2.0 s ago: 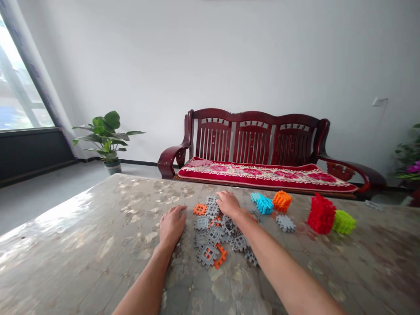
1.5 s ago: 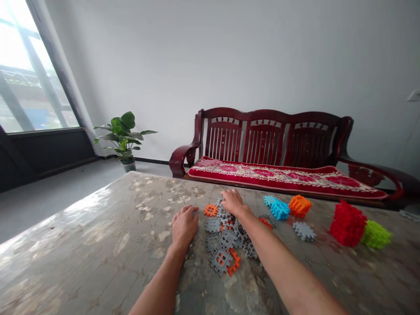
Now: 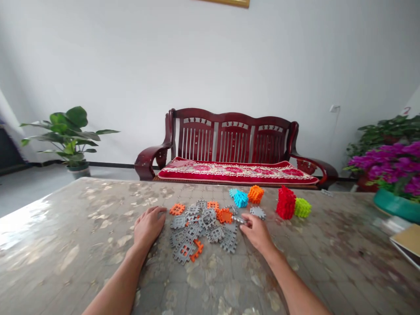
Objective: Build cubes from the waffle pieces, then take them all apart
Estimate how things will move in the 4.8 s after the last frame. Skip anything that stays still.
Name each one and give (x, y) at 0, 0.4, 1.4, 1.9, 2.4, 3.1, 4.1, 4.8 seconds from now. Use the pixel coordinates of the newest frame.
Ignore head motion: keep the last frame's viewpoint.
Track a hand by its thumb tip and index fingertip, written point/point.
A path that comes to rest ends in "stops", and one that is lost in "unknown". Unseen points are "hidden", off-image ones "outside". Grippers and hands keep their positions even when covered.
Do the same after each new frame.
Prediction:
grey waffle piece: (239, 220) (236, 220) (241, 214) (256, 211) stops
grey waffle piece: (230, 231) (230, 231) (230, 231) (230, 231) (230, 231) (230, 231) (237, 219) (235, 223)
right hand: (242, 226)/(240, 215) (239, 229)/(237, 215) (241, 221)/(243, 207) (255, 213)/(262, 201) (255, 215)/(264, 205) (242, 220)/(233, 217) (242, 223)/(236, 212) (237, 228)/(233, 214)

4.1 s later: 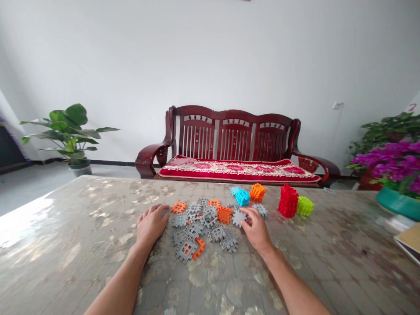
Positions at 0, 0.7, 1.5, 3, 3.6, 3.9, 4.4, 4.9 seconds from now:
grey waffle piece: (239, 217) (237, 221) (260, 208) stops
grey waffle piece: (229, 242) (229, 242) (229, 242) (228, 231) (230, 237) stops
grey waffle piece: hidden hidden hidden (216, 228) (216, 228) (217, 227) (221, 218) (233, 213)
right hand: (244, 222)/(238, 210) (239, 226)/(235, 212) (259, 209)/(269, 198) (225, 234)/(221, 228) (234, 210)/(234, 204) (219, 230)/(217, 231) (223, 219)/(222, 223) (239, 212)/(239, 204)

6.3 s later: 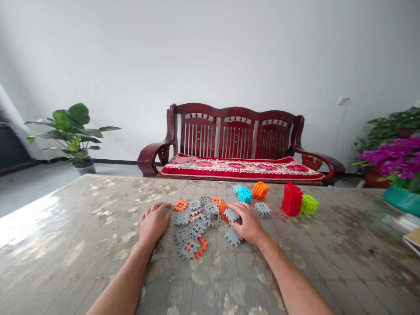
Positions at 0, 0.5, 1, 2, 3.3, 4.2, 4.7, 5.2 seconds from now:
grey waffle piece: (232, 214) (231, 217) (254, 205) (262, 208) (262, 208) (262, 208) (262, 208) hidden
grey waffle piece: hidden hidden (181, 219) (181, 219) (182, 218) (235, 212) (234, 215) (250, 206)
left hand: (168, 211)/(170, 205) (168, 211)/(170, 206) (168, 211)/(171, 206) (168, 211)/(171, 206) (159, 215)/(168, 205) (165, 213)/(170, 207) stops
right hand: (237, 222)/(227, 206) (238, 224)/(228, 209) (249, 209)/(256, 197) (259, 209)/(269, 197) (182, 226)/(180, 214) (240, 210)/(235, 201) (239, 223)/(232, 206) (248, 209)/(249, 199)

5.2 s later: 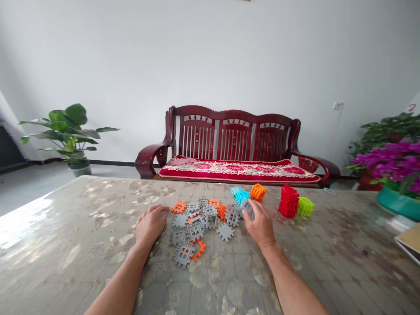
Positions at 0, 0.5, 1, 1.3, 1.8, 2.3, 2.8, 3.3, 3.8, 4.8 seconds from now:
grey waffle piece: (247, 208) (260, 208) (259, 208) (259, 209) (259, 209) (259, 209) (259, 209) (259, 209) hidden hidden
grey waffle piece: (180, 220) (180, 220) (180, 220) (180, 220) (180, 220) (179, 220) (227, 206) (234, 209) (260, 207) (261, 208)
left hand: (163, 214)/(168, 209) (163, 214)/(168, 209) (164, 214)/(168, 209) (161, 214)/(166, 208) (147, 217)/(156, 206) (150, 214)/(157, 207) (153, 213)/(160, 208) (155, 213)/(160, 207) (155, 213)/(160, 208) (161, 214)/(169, 208)
right hand: (246, 211)/(246, 201) (257, 209)/(265, 202) (256, 212)/(267, 203) (252, 208)/(255, 200) (185, 222)/(182, 218) (176, 224)/(178, 216) (228, 205)/(227, 198) (235, 213)/(236, 203) (258, 207)/(269, 199) (217, 208)/(206, 203)

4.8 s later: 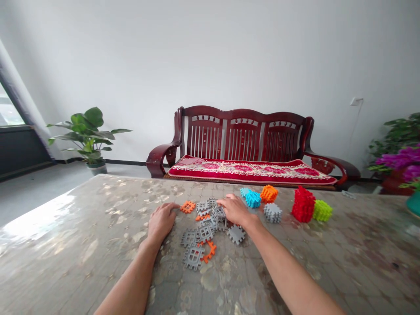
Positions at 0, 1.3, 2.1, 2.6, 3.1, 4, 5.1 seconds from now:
grey waffle piece: (219, 210) (244, 215) (273, 209) stops
grey waffle piece: hidden hidden hidden (217, 224) (217, 224) (215, 225) (241, 212)
right hand: (227, 208)/(216, 204) (248, 223)/(247, 212) (274, 210)/(285, 197) (250, 216)/(245, 207) (223, 228)/(216, 223) (218, 232)/(209, 213) (247, 209)/(245, 206)

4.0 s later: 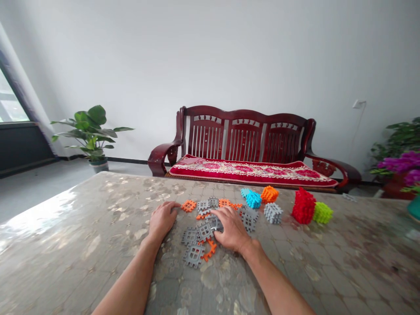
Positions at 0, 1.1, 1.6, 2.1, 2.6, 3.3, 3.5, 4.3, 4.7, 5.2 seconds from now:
grey waffle piece: (215, 224) (242, 212) (243, 212) (243, 210) (274, 208) stops
grey waffle piece: hidden (222, 224) (222, 224) (222, 224) (222, 224) (222, 224) (222, 224) (221, 223) (225, 213) (235, 208)
right hand: (218, 231)/(210, 212) (248, 209)/(245, 206) (242, 217)/(246, 204) (242, 213)/(244, 201) (275, 207)/(281, 199) (268, 209)/(272, 198) (253, 214)/(253, 199) (224, 227)/(225, 231) (233, 211)/(232, 216) (239, 211)/(239, 203)

